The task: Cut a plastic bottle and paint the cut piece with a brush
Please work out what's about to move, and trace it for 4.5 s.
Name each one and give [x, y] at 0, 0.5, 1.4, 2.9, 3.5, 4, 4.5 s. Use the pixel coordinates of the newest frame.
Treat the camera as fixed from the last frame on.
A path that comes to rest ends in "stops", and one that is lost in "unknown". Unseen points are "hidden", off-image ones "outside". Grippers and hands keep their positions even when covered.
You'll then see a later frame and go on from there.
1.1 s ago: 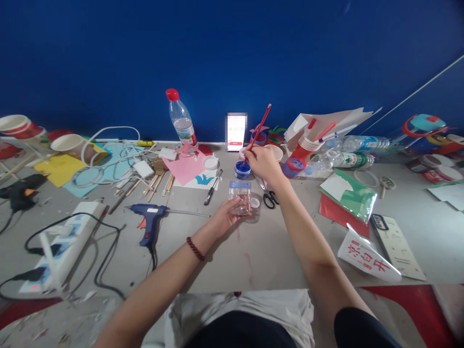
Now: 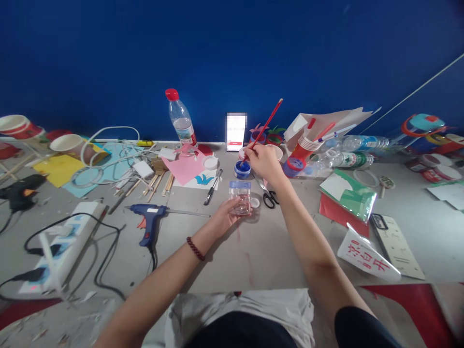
red paintbrush: [265, 128] [262, 128] [261, 128] [257, 131] [258, 130] [255, 132] [257, 134]

